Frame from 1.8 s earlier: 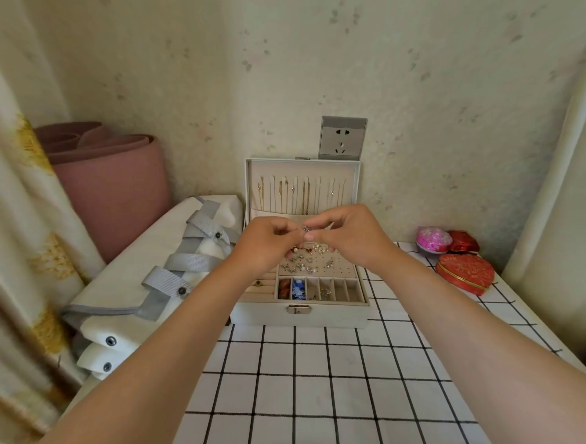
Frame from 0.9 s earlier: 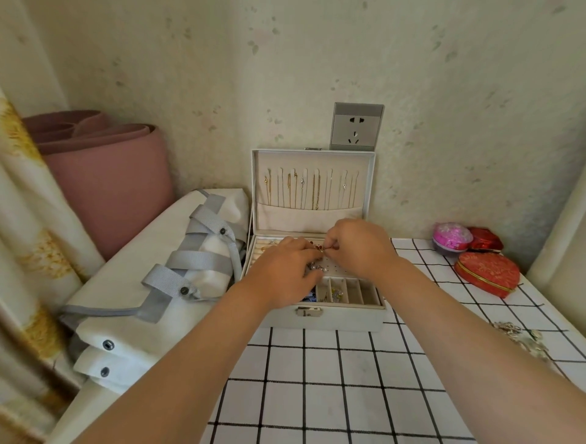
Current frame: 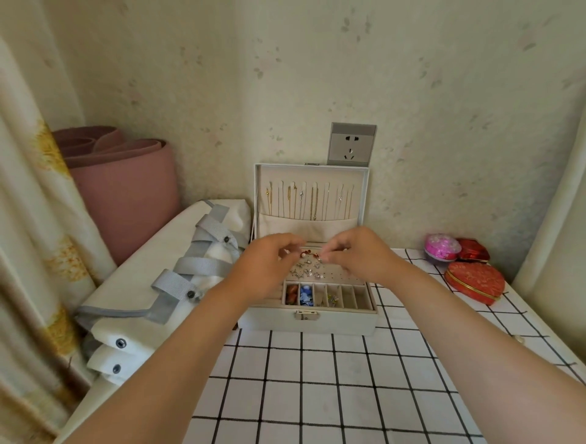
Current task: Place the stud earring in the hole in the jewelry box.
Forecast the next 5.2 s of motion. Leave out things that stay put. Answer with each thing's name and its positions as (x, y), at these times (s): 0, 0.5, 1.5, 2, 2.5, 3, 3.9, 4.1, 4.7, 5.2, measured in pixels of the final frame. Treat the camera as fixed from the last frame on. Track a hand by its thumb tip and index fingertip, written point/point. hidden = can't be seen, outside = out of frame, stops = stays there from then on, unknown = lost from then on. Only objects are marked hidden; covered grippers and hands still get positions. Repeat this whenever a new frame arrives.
tiny stud earring: hidden (301, 230) (325, 267) (323, 269) hidden hidden hidden hidden hidden hidden
left hand: (297, 252)/(307, 238) (301, 231)/(306, 225) (317, 280)/(329, 274) (316, 276)/(327, 271) (316, 277)/(328, 271) (337, 275)/(342, 263) (477, 361)/(481, 359) (470, 359)/(473, 349) (472, 348)/(470, 346) (468, 341)/(465, 339)
right hand: (321, 257)/(318, 256) (303, 227)/(301, 226) (326, 266)/(321, 267) (326, 270)/(324, 273) (324, 274)/(321, 276) (359, 270)/(354, 264) (504, 353)/(482, 343) (502, 356)/(483, 349) (506, 345)/(500, 344) (484, 338)/(472, 337)

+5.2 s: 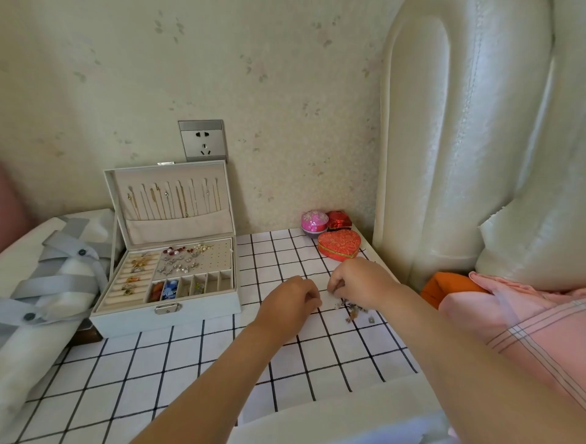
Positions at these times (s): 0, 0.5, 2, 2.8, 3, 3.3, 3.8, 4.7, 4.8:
sparkly silver stud earring: hidden (269, 260) (167, 238) (198, 236) (201, 251) (199, 254) (199, 257) hidden hidden
left hand: (318, 296)/(318, 296) (266, 266)/(268, 267) (162, 234)/(169, 241) (170, 254)/(180, 244) (185, 265)/(193, 253) (188, 268)/(195, 255) (189, 269)/(198, 254) (216, 268)/(224, 253) (231, 274)/(239, 262)
right hand: (334, 290)/(327, 292) (274, 255)/(270, 259) (173, 243)/(168, 236) (199, 235)/(196, 231) (203, 249)/(200, 248) (201, 251)/(199, 253) (204, 255)/(198, 254) (244, 257)/(241, 251) (267, 265)/(263, 259)

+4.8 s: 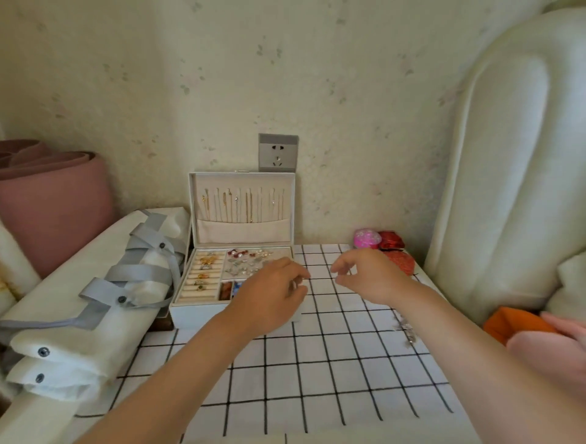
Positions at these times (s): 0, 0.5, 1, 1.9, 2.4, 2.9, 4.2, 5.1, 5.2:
small gold stud earring: hidden hidden hidden (414, 292) hidden hidden hidden (255, 226) (256, 225)
left hand: (305, 283)/(311, 272) (405, 331)/(413, 326) (399, 339)/(402, 338) (406, 295)/(408, 293) (399, 315)/(403, 313) (388, 311)/(392, 310) (250, 264)/(255, 259) (249, 232)/(253, 224) (248, 227)/(252, 219)
right hand: (334, 278)/(330, 272) (426, 328)/(414, 326) (414, 343)/(412, 341) (417, 295)/(415, 290) (413, 319)/(404, 311) (405, 332)/(405, 329) (271, 263)/(267, 267) (260, 229)/(257, 229) (261, 226)/(257, 227)

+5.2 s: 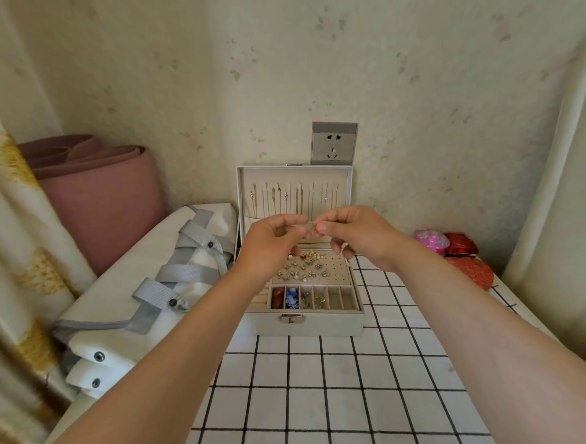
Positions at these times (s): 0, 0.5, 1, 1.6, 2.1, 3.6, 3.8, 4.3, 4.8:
small gold stud earring: (312, 226) (315, 224) (334, 240) (323, 246) (322, 251) hidden hidden hidden hidden
small gold stud earring: (344, 247) (346, 242) hidden hidden hidden (315, 232) (312, 231) (310, 237) (325, 264)
left hand: (303, 229)/(308, 220) (316, 223)/(313, 227) (323, 248)/(329, 238) (314, 252)/(320, 244) (316, 257)/(326, 250) (310, 231)/(314, 228) (310, 230)/(312, 228) (312, 235)/(314, 241) (309, 270)/(323, 266)
right hand: (318, 227)/(312, 229) (315, 224)/(315, 220) (337, 239)/(333, 237) (330, 245)/(326, 249) (330, 252)/(323, 255) (317, 230)/(309, 231) (313, 230)/(308, 232) (311, 240)/(309, 233) (324, 265)/(323, 264)

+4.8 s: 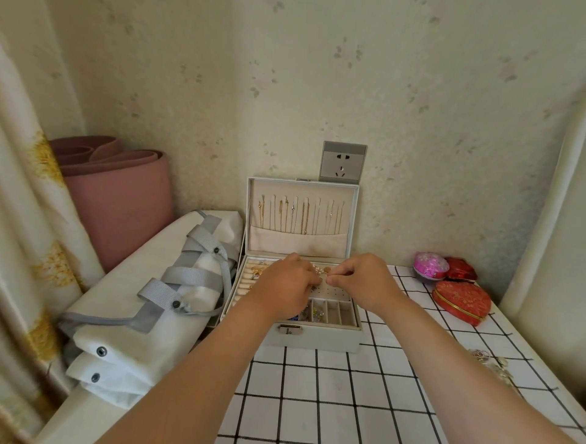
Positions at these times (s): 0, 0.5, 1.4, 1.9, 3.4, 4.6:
small gold stud earring: (326, 278) (324, 283) (315, 287) hidden hidden hidden
small metal stud earring: hidden hidden hidden hidden (457, 352) (394, 293)
left hand: (310, 283)/(324, 280) (309, 280)/(325, 277) (307, 286)/(319, 282) (313, 283)/(324, 277) (476, 364)/(472, 356) (395, 296)/(398, 294)
right hand: (325, 279)/(324, 278) (327, 285)/(323, 288) (320, 288)/(316, 291) (320, 287)/(319, 284) (463, 351)/(468, 366) (399, 294)/(393, 289)

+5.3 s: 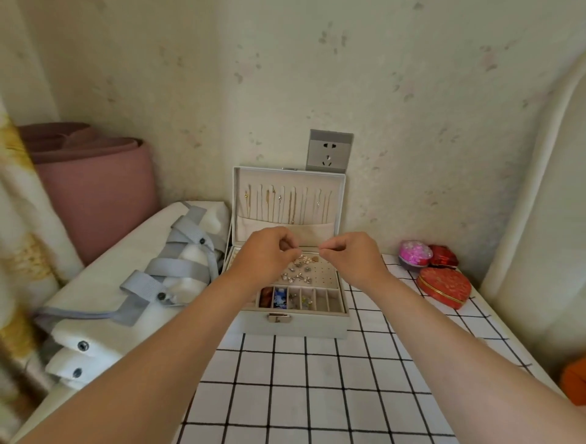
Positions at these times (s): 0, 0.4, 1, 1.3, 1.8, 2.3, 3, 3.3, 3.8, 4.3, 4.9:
small metal stud earring: (319, 251) (312, 259) (311, 249) (306, 249) (319, 265) (313, 267) (312, 269) hidden hidden hidden hidden
left hand: (300, 251)/(299, 248) (299, 254)/(303, 257) (305, 249)/(305, 244) (305, 243)/(305, 246) (304, 268)/(309, 258) (307, 277)/(309, 266) (311, 282)/(312, 266) (312, 282)/(313, 266) (360, 283)/(360, 265) (472, 337)/(474, 327) (462, 341)/(465, 334)
right hand: (320, 250)/(317, 247) (319, 259)/(315, 266) (319, 257)/(311, 250) (304, 258)/(305, 247) (322, 265)/(317, 269) (321, 266)/(320, 274) (317, 269)/(313, 270) (315, 268)/(315, 270) (384, 286)/(380, 283) (496, 344)/(488, 342) (492, 340)/(478, 330)

